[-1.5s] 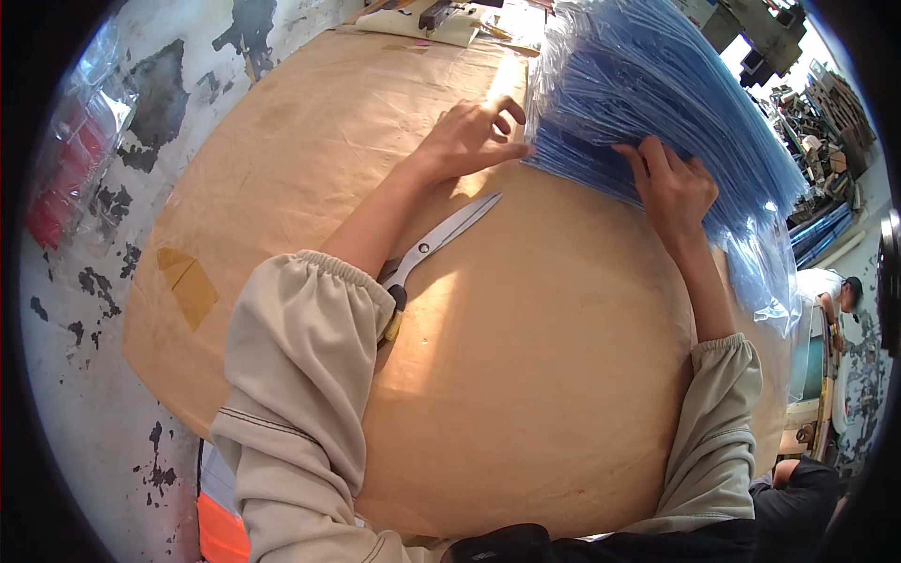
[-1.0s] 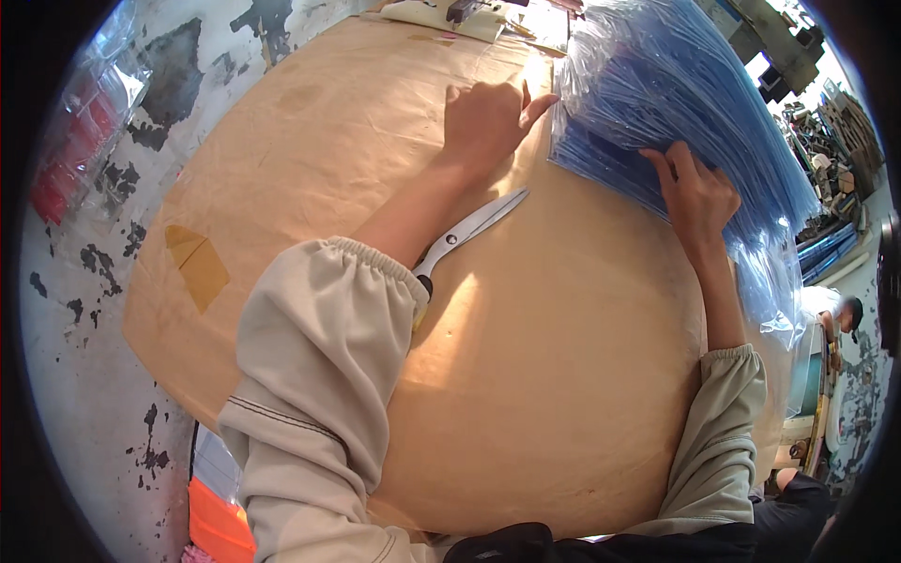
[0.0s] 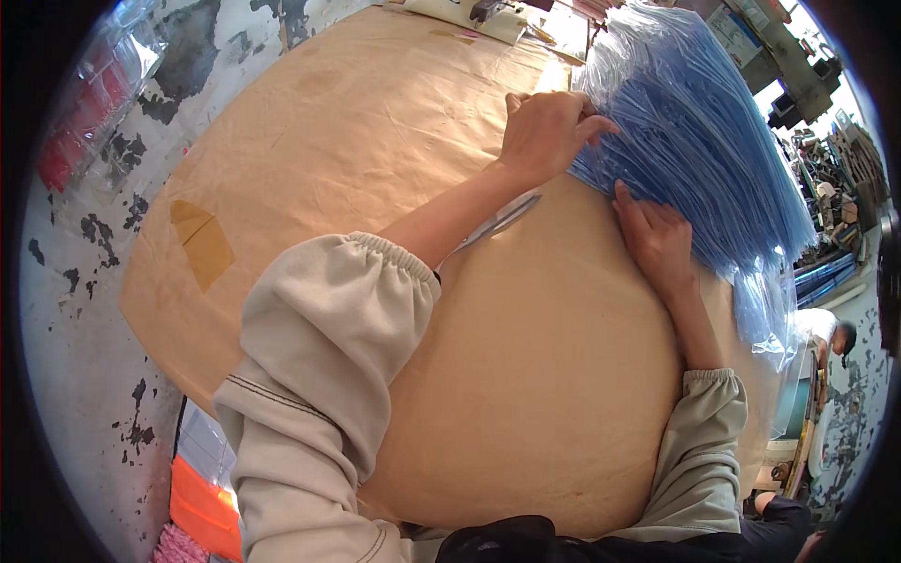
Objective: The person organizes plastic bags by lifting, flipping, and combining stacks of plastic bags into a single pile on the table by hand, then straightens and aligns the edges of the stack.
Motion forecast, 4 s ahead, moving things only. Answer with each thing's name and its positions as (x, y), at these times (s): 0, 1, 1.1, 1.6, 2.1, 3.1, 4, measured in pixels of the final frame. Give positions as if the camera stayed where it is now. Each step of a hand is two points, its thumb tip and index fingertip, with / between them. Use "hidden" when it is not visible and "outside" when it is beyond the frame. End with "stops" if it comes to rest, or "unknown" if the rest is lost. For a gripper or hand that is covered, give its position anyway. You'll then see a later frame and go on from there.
stack of clear bluish plastic bags: (690, 129) (690, 129) (690, 129) (690, 129) (690, 129) (690, 129) (662, 140)
left hand: (616, 126)/(590, 135) (614, 152)/(564, 141) (615, 153)/(561, 143) (633, 166)/(552, 138) (623, 163)/(552, 139) (614, 164)/(547, 143) (540, 59)/(565, 90)
right hand: (619, 206)/(621, 185) (627, 206)/(631, 173) (626, 208)/(629, 175) (625, 207)/(625, 180) (644, 195)/(643, 158) (655, 182)/(685, 131) (746, 241)/(723, 222)

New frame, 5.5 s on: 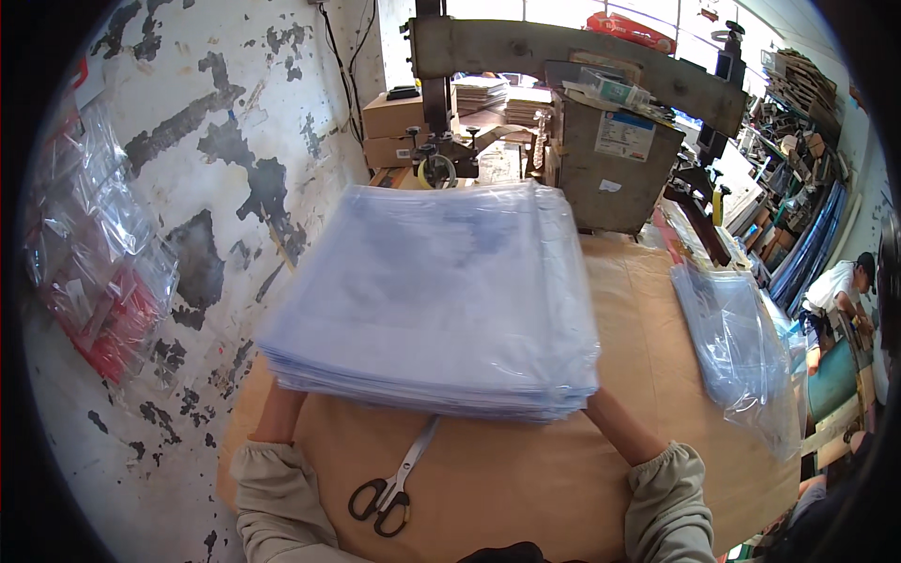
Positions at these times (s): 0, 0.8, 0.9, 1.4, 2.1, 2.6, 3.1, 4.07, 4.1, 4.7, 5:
stack of clear bluish plastic bags: (439, 298) (360, 278) (359, 281) (332, 280) (326, 282) (329, 282) (332, 279) (325, 286) (325, 286) (330, 289) (332, 295)
right hand: (565, 318)/(538, 322) (476, 296)/(470, 296) (470, 303)/(470, 300) (422, 293)/(435, 295) (445, 266)/(432, 270) (446, 254)/(421, 256) (445, 257)/(434, 259) (427, 386)/(405, 369) (429, 385)/(407, 369) (383, 376)/(368, 355) (384, 382)/(371, 355)

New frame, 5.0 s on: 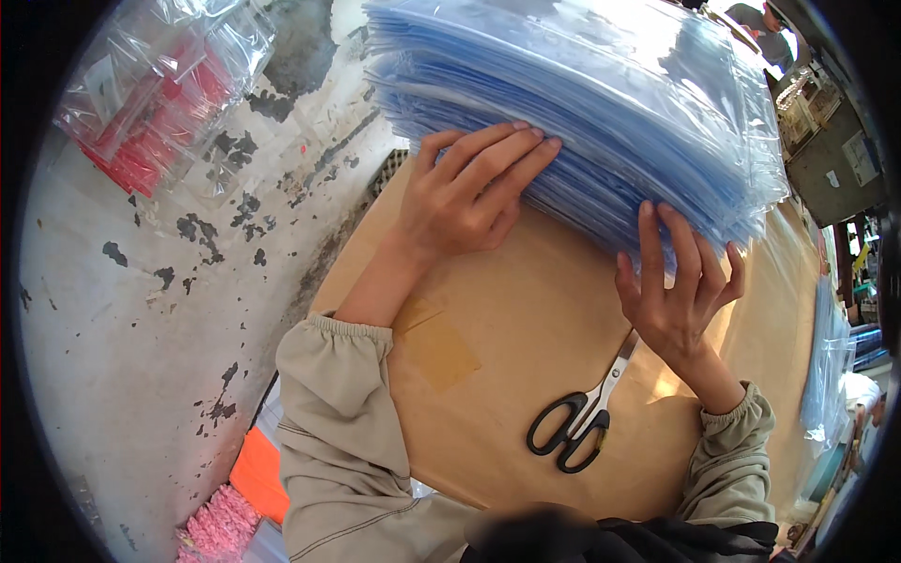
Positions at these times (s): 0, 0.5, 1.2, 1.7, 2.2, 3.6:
left hand: (498, 178)/(547, 147) (467, 167)/(506, 142) (489, 199)/(507, 187) (506, 214)/(532, 194) (502, 219)/(535, 196) (443, 190)/(450, 160)
right hand: (635, 254)/(646, 214) (625, 273)/(624, 232) (621, 294)/(617, 264) (616, 296)/(611, 256) (614, 300)/(611, 255) (624, 428)/(622, 377)

